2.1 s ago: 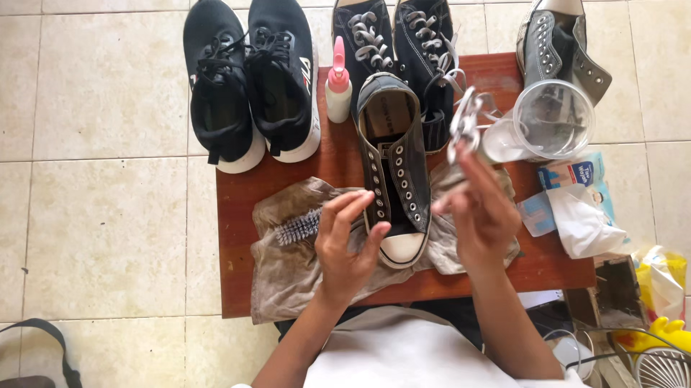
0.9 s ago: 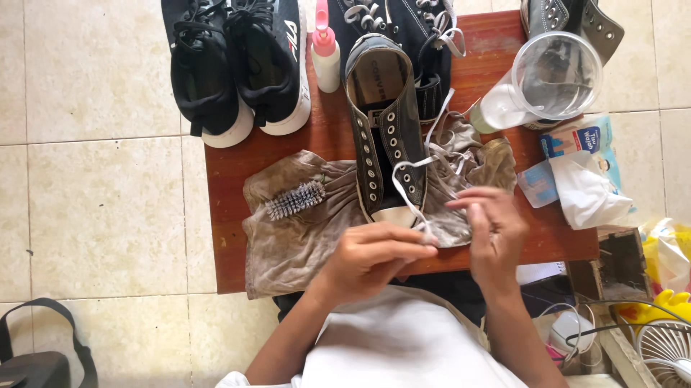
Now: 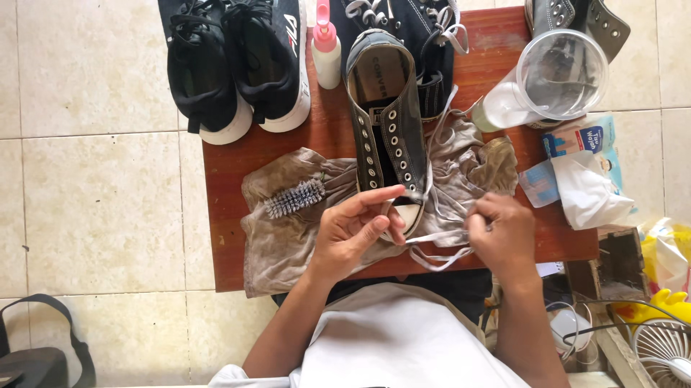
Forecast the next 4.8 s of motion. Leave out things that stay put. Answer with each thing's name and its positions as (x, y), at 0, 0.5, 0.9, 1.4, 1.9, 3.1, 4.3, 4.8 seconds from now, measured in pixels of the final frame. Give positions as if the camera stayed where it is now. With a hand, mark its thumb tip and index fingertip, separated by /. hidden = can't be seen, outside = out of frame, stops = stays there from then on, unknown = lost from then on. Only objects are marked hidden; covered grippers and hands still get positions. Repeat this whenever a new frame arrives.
white shoelace: (434, 235) (437, 222) (420, 226) (429, 246) (445, 242) (433, 247) (428, 245) (422, 247)
left hand: (389, 223)/(400, 190) (429, 271)/(441, 271) (408, 280)/(425, 202) (422, 252)/(444, 260) (433, 273)/(447, 268) (401, 214)/(401, 172) (404, 198)/(404, 164) (382, 218)/(384, 190)
right hand: (475, 217)/(467, 228) (430, 216)/(419, 197) (439, 277)/(437, 291) (459, 211)/(428, 225) (453, 203)/(437, 184) (433, 191)/(430, 185) (418, 197)/(417, 180) (415, 202)/(414, 188)

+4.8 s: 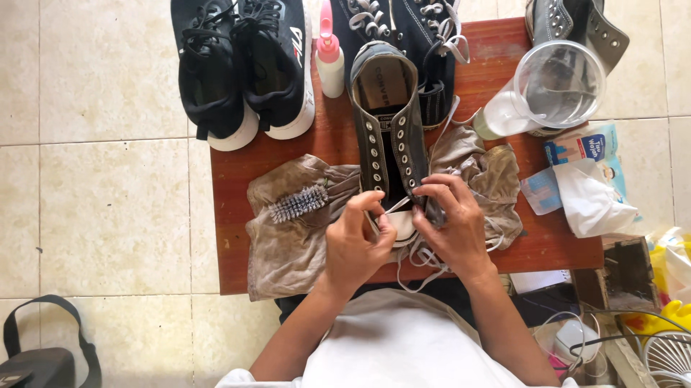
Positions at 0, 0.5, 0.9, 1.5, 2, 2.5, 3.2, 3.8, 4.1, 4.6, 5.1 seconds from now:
white shoelace: (421, 250) (414, 258) (408, 260) (404, 260) (403, 262) (401, 261) (397, 252) (419, 245) (421, 225) (420, 219) (384, 254)
left hand: (382, 221)/(383, 194) (384, 220)/(375, 190) (379, 211)/(362, 182) (371, 212)/(356, 186) (374, 212)/(358, 189) (366, 209)/(363, 197) (320, 205)/(337, 195) (345, 224)/(354, 235) (374, 276)/(371, 289) (371, 211)/(380, 230) (380, 317)/(381, 323)
right hand: (414, 205)/(413, 192) (393, 218)/(392, 213) (392, 212)/(383, 207) (392, 204)/(376, 192) (382, 198)/(376, 199) (379, 203)/(378, 195) (386, 206)/(397, 185) (408, 206)/(418, 196) (377, 226)/(368, 220) (371, 257)/(358, 264) (385, 229)/(369, 224)

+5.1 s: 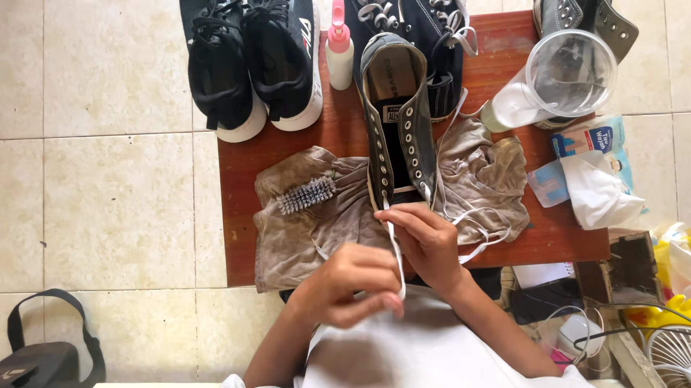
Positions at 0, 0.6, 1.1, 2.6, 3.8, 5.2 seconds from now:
white shoelace: (397, 242) (398, 234) (394, 229) (380, 217) (375, 222) (379, 215)
left hand: (398, 302)/(396, 310) (386, 212)/(403, 212) (392, 221)/(404, 222) (364, 204)/(361, 203) (360, 193)/(357, 195) (357, 231)/(354, 220)
right hand: (396, 219)/(380, 215) (398, 231)/(391, 227) (429, 198)/(440, 176) (413, 192)/(413, 189) (387, 195)/(377, 199) (424, 212)/(431, 189)

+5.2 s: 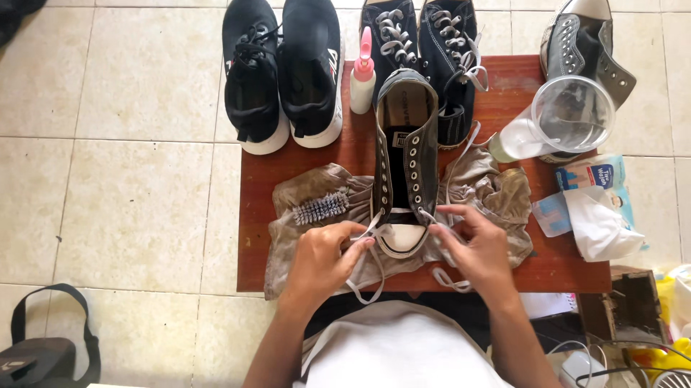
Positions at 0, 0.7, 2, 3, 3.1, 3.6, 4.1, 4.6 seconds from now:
white shoelace: (389, 228) (429, 242) (410, 239) (407, 246) (402, 249) (423, 248) (418, 241) (426, 233)
left hand: (367, 241)/(365, 231) (419, 248)/(432, 233) (429, 274)/(442, 264) (384, 230)/(411, 211) (378, 220)/(401, 198) (427, 253)/(432, 282) (421, 251)/(419, 272) (428, 234)/(442, 248)
right hand: (431, 229)/(439, 207) (470, 247)/(435, 225) (447, 239)/(416, 227) (423, 306)/(402, 312) (423, 304)/(405, 315) (437, 252)/(421, 236) (420, 239)/(412, 235) (430, 257)/(407, 245)

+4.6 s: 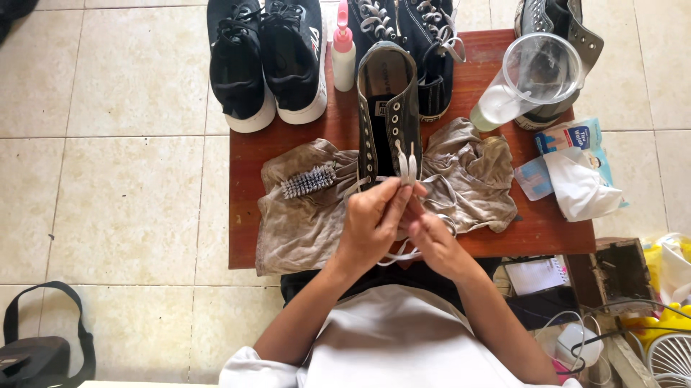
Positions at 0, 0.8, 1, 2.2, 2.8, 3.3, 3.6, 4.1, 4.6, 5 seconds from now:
white shoelace: (408, 189) (421, 180) (407, 180) (388, 140) (390, 138) (403, 134) (425, 131) (409, 117) (406, 110) (427, 140)
left hand: (407, 182)/(422, 197) (419, 235)/(422, 251) (425, 200)/(434, 218) (403, 156)/(418, 175) (412, 153)/(424, 174) (437, 153)/(446, 166) (423, 159)/(386, 157) (440, 132)/(449, 165) (427, 113)/(450, 116) (407, 216)/(421, 195)
right hand: (414, 214)/(392, 208) (441, 152)/(419, 174) (434, 163)/(397, 175) (417, 164)/(399, 161) (376, 201)/(386, 178) (391, 177)/(426, 150) (445, 154)/(460, 138) (414, 169)/(424, 158) (397, 197)/(382, 207) (494, 151)/(462, 151)

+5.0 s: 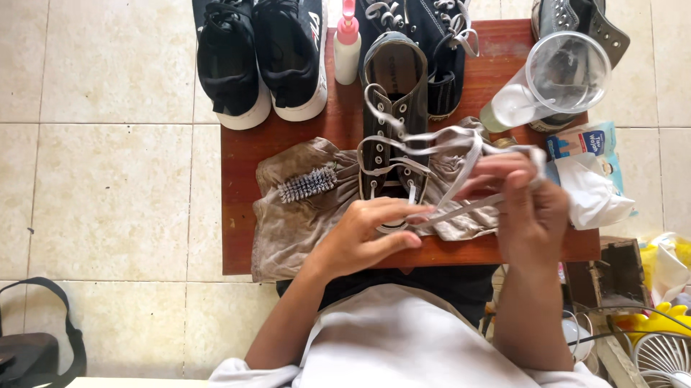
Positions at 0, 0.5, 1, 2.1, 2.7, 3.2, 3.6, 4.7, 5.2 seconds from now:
white shoelace: (443, 156) (409, 165) (420, 166) (403, 173) (378, 193) (399, 180) (411, 181) (424, 196) (401, 193)
left hand: (418, 239)/(433, 214) (406, 235)/(397, 220) (396, 175)/(380, 157) (353, 194)/(356, 191) (342, 260)/(353, 273) (312, 243)/(311, 255) (388, 189)/(369, 164) (394, 197)/(374, 188) (379, 180)/(363, 160)
right hand: (520, 175)/(481, 169) (455, 174)/(442, 183) (470, 175)/(447, 189) (464, 194)/(441, 191) (402, 184)/(395, 171) (463, 165)/(458, 159) (461, 172)/(449, 162) (439, 186)/(438, 183) (389, 175)/(386, 173)

